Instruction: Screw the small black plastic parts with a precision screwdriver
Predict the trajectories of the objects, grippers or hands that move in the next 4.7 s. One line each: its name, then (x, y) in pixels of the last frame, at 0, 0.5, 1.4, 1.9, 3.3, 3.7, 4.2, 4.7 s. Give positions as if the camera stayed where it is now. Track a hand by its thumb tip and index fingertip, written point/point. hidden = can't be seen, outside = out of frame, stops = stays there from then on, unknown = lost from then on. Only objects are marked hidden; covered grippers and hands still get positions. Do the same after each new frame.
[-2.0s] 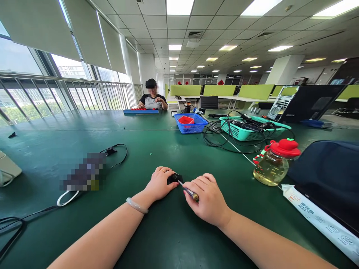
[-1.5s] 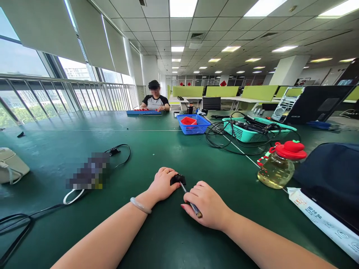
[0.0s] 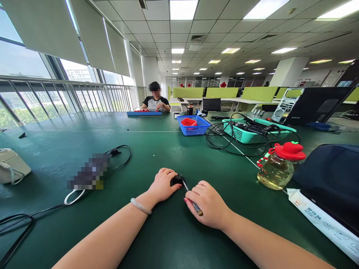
precision screwdriver: (192, 200) (196, 195) (199, 181) (199, 179) (198, 172) stops
right hand: (187, 198)/(190, 204) (189, 192)/(190, 199) (194, 179)/(193, 183) (197, 176)/(193, 180) (198, 166)/(199, 170) (198, 165)/(197, 171) (196, 166)/(200, 167) (199, 166)/(203, 158)

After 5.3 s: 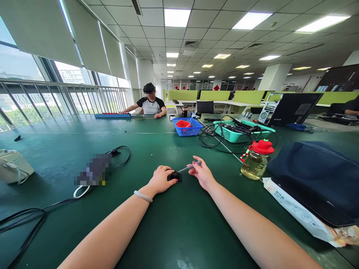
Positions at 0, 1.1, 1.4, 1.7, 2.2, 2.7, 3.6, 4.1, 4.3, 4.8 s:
precision screwdriver: (190, 167) (189, 167) (189, 166) (189, 167) (188, 168) (186, 174) (187, 172) (183, 177) (178, 180) (178, 184)
right hand: (191, 160)/(193, 157) (193, 159)/(195, 163) (193, 159)/(194, 163) (192, 159)/(193, 163) (192, 159)/(194, 163) (192, 161)/(192, 165) (186, 168)/(187, 170) (180, 178)/(176, 177) (176, 183)/(171, 178) (177, 184)/(171, 181)

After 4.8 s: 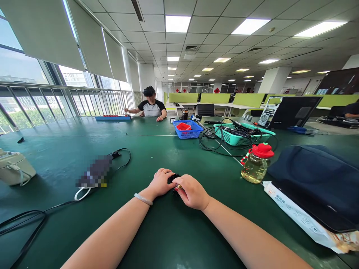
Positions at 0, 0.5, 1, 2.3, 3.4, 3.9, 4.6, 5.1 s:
precision screwdriver: (178, 187) (179, 182) (183, 174) (181, 175) (182, 177) (185, 176) stops
right hand: (177, 187)/(171, 184) (176, 183)/(175, 183) (185, 170)/(185, 173) (182, 174)/(181, 176) (182, 177)/(180, 178) (184, 176)/(182, 176) (184, 179)/(183, 182) (183, 178)/(181, 180)

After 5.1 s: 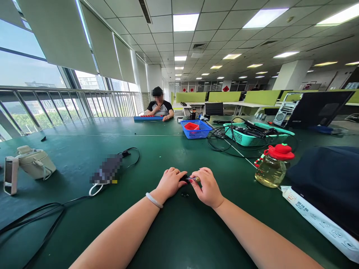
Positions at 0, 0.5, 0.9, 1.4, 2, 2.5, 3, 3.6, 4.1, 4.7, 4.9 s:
precision screwdriver: (194, 179) (196, 178) (196, 177) (196, 176) (196, 177) (209, 168) (205, 170) (205, 171) (206, 172) (202, 175) (203, 175)
black plastic part: (185, 179) (184, 179) (184, 179) (185, 179) (186, 178) (183, 180) (182, 180) (184, 181) (187, 185) (189, 185) (190, 185)
left hand: (186, 182)/(187, 173) (186, 183)/(187, 173) (187, 183)/(187, 173) (187, 183)/(187, 174) (187, 179)/(188, 172) (179, 173)/(177, 169) (177, 177)/(175, 173) (188, 182)/(188, 175) (195, 193)/(192, 177) (194, 191)/(194, 178) (192, 189)/(194, 181)
right hand: (192, 178)/(191, 180) (193, 177)/(192, 178) (193, 177)/(192, 178) (194, 175)/(193, 176) (195, 175)/(194, 177) (213, 160)/(214, 165) (209, 163)/(208, 166) (208, 163)/(208, 166) (208, 166)/(207, 167) (203, 170)/(202, 169) (203, 170)/(202, 169)

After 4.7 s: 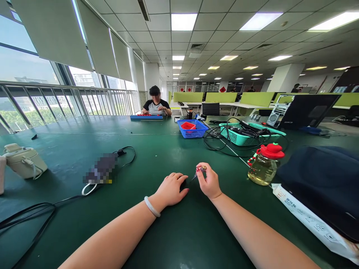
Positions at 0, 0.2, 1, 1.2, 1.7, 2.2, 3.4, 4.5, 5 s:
black plastic part: (183, 184) (185, 183) (149, 197) (118, 199) (98, 200) (101, 197) (101, 197) (96, 198) (100, 198)
left hand: (189, 190)/(188, 177) (187, 188)/(189, 180) (151, 199)/(154, 195) (122, 200)/(126, 192) (86, 209)/(92, 203) (90, 192)/(91, 186) (99, 184)/(103, 184) (91, 199)/(88, 198) (107, 199)/(108, 190)

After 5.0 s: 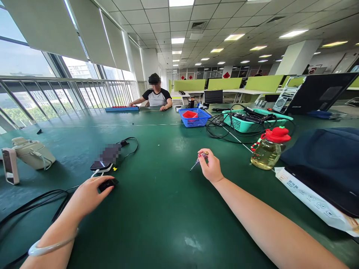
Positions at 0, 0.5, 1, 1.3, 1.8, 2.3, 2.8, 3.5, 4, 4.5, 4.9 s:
precision screwdriver: (198, 161) (198, 161) (197, 161) (201, 159) (200, 160) (199, 162) (202, 162) (197, 173) (194, 177) stops
black plastic part: (107, 185) (108, 186) (150, 169) (184, 168) (183, 167) stops
left hand: (113, 185)/(114, 178) (113, 187)/(113, 180) (149, 173)/(153, 165) (182, 167)/(186, 161) (184, 169)/(187, 158) (184, 171)/(185, 158) (182, 170)/(184, 158) (183, 170)/(185, 160) stops
right hand: (200, 155)/(199, 154) (199, 155)/(198, 154) (196, 158)/(194, 156) (200, 156)/(198, 154) (195, 160)/(192, 156) (194, 160)/(194, 163) (202, 154)/(199, 164) (189, 170)/(189, 174) (185, 172)/(190, 179) (185, 170)/(190, 176) (182, 173)/(189, 176)

